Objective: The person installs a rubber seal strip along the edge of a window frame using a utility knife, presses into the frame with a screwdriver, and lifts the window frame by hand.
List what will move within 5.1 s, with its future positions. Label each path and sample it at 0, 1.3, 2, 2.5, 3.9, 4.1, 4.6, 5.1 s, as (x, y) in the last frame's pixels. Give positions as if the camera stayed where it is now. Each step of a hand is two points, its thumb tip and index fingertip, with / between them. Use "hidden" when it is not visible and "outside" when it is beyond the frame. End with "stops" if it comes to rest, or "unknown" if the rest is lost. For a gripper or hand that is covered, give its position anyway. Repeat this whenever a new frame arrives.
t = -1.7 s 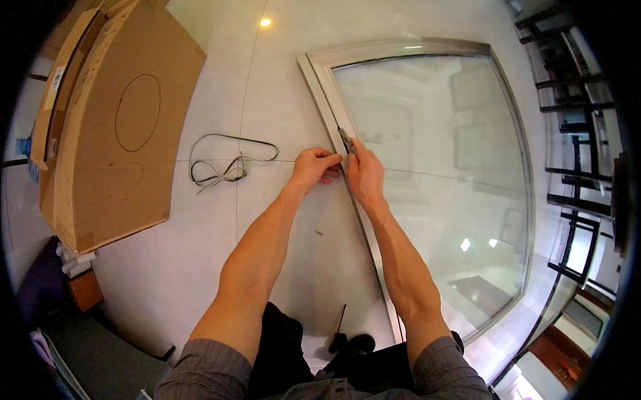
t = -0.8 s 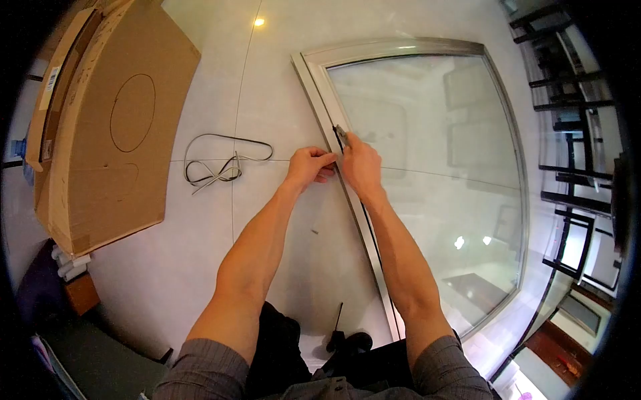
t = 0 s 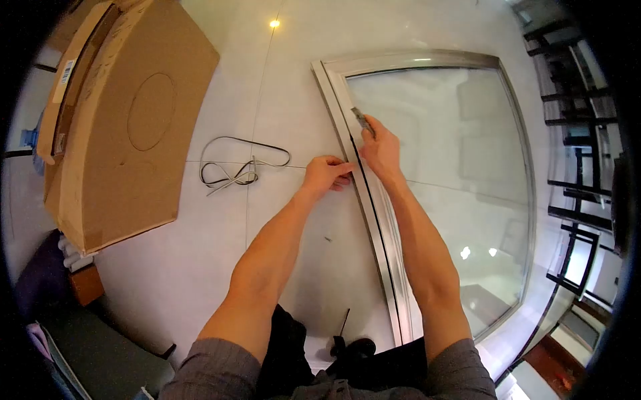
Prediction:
utility knife: (364, 122) (359, 147) (363, 141) (359, 145) (440, 219) (433, 285) (415, 347) (396, 369)
left hand: (351, 164)/(348, 167) (351, 164)/(348, 168) (350, 164)/(348, 168) (351, 164)/(349, 169) (354, 165)/(349, 169) (358, 155)/(350, 166) (355, 151)/(347, 164) (381, 215)/(370, 209)
right hand: (366, 131)/(365, 119) (366, 159)/(366, 145) (370, 151)/(370, 139) (364, 158)/(366, 146) (437, 230)/(443, 216) (430, 291)/(435, 284) (412, 350)/(416, 348) (392, 373)/(392, 369)

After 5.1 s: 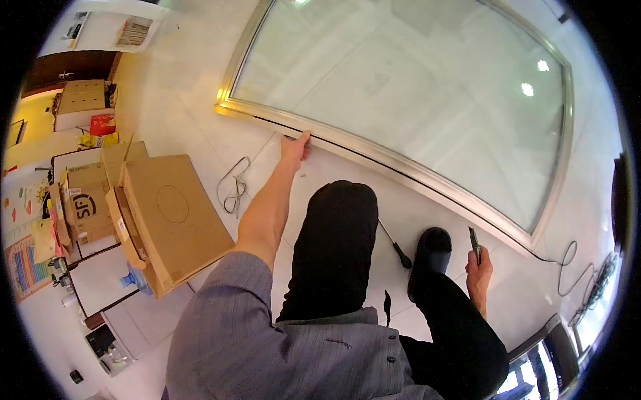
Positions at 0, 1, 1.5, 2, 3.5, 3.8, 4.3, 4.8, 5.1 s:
utility knife: (475, 245) (474, 244) (457, 240) (442, 233) (456, 233) stops
left hand: (308, 131)/(303, 135) (336, 146)/(311, 135) (355, 158)/(331, 138) (351, 157)/(330, 131) (393, 187)/(394, 168) (440, 232)/(465, 213) (451, 235)/(471, 223) (398, 198)/(404, 175) (420, 209)/(431, 189)
right hand: (472, 252)/(473, 248) (473, 253)/(473, 252) (465, 253)/(471, 250) (450, 248)/(454, 248) (507, 253)/(514, 244) (480, 250)/(487, 232) (484, 244)/(490, 228) (463, 233)/(463, 215) (476, 240)/(477, 222)

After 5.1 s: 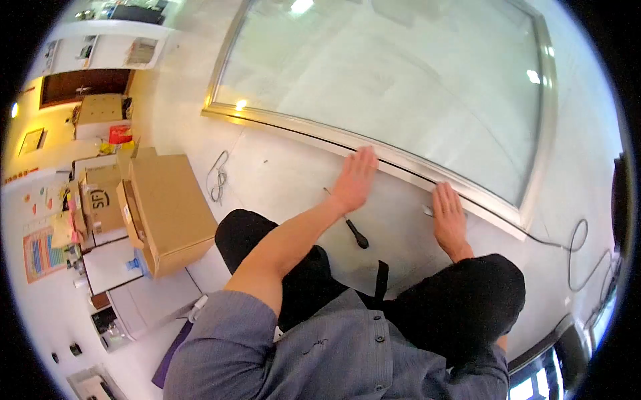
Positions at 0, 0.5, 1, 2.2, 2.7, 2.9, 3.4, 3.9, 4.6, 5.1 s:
utility knife: (430, 211) (430, 211) (430, 211) (494, 251) (496, 244) (496, 246) (498, 245) (503, 235) (492, 262) (510, 279)
long black rubber seal strip: (571, 248) (571, 248) (571, 248) (571, 248) (570, 256) (569, 258) (568, 255) (566, 253) (574, 254) (549, 266)
left hand: (365, 177)/(373, 155) (363, 176)/(369, 152) (401, 195)/(418, 176) (542, 230)/(539, 226) (539, 247)/(536, 246) (542, 250)/(539, 247) (541, 239)/(537, 236) (535, 228)/(533, 226) (546, 230)/(544, 231) (484, 254)/(481, 252)
right hand: (441, 211)/(437, 189) (433, 204)/(427, 183) (453, 223)/(459, 199) (513, 265)/(510, 261) (525, 246)/(520, 242) (527, 244)/(521, 241) (525, 242)/(520, 237) (527, 242)/(520, 241) (513, 263)/(514, 264) (535, 274)/(534, 272)

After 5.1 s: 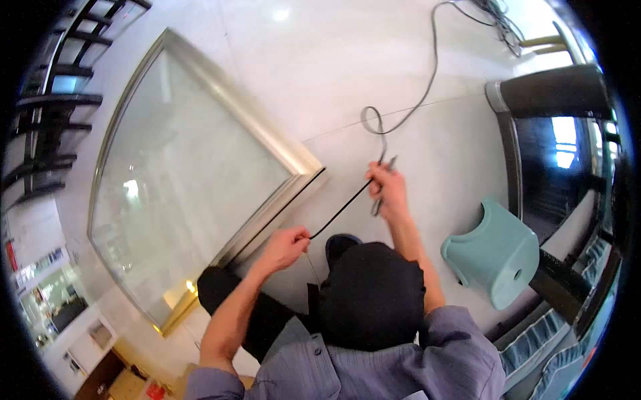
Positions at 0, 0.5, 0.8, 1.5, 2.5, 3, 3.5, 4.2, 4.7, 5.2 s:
utility knife: (384, 186) (374, 182) (329, 171) (335, 158) (331, 157) (273, 222) (212, 294) (167, 321) (151, 330) (120, 292)
long black rubber seal strip: (383, 135) (344, 214) (301, 227) (263, 293) (247, 284) (234, 307) (205, 284) (152, 339) (171, 354) (133, 318)
left hand: (307, 240)/(308, 240) (181, 286)/(182, 285) (215, 332)/(215, 332) (223, 318)/(220, 315) (212, 306)/(207, 302) (202, 318)/(203, 314) (179, 330)/(179, 328) (153, 377)/(153, 375) (176, 374)/(177, 373) (161, 342)/(161, 341)
right hand: (372, 169)/(372, 168) (366, 188)/(379, 185) (326, 177)/(329, 167) (318, 164)/(335, 163) (315, 164)/(332, 163) (270, 239)/(258, 222) (224, 306)/(225, 300) (163, 300)/(164, 296) (158, 335)/(158, 332) (119, 295)/(120, 292)

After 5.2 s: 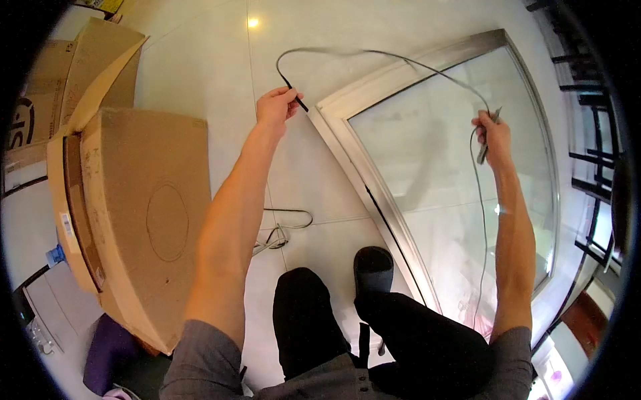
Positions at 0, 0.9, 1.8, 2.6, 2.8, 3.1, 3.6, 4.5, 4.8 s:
utility knife: (489, 137) (461, 149) (329, 97) (352, 107) stops
long black rubber seal strip: (391, 54) (378, 41) (346, 41) (364, 34) stops
left hand: (296, 92)/(297, 91) (305, 89)/(301, 86) (292, 80)/(297, 80) (302, 87)/(305, 88) (303, 88)/(304, 88) (308, 93)/(306, 91) stops
right hand: (480, 113)/(477, 114) (450, 137)/(452, 142) (304, 97)/(311, 103) (333, 109)/(337, 114) (335, 107)/(338, 113) stops

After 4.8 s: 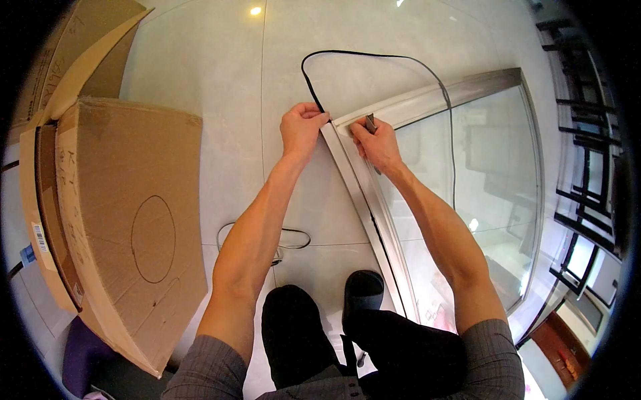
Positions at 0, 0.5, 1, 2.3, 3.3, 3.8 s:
utility knife: (372, 129) (371, 129) (372, 129) (371, 129) (357, 126) (359, 128)
right hand: (355, 126)/(355, 137) (354, 126)/(356, 138) (355, 126)/(355, 137) (354, 126)/(354, 136) (341, 136)/(349, 132) (342, 135)/(351, 135)

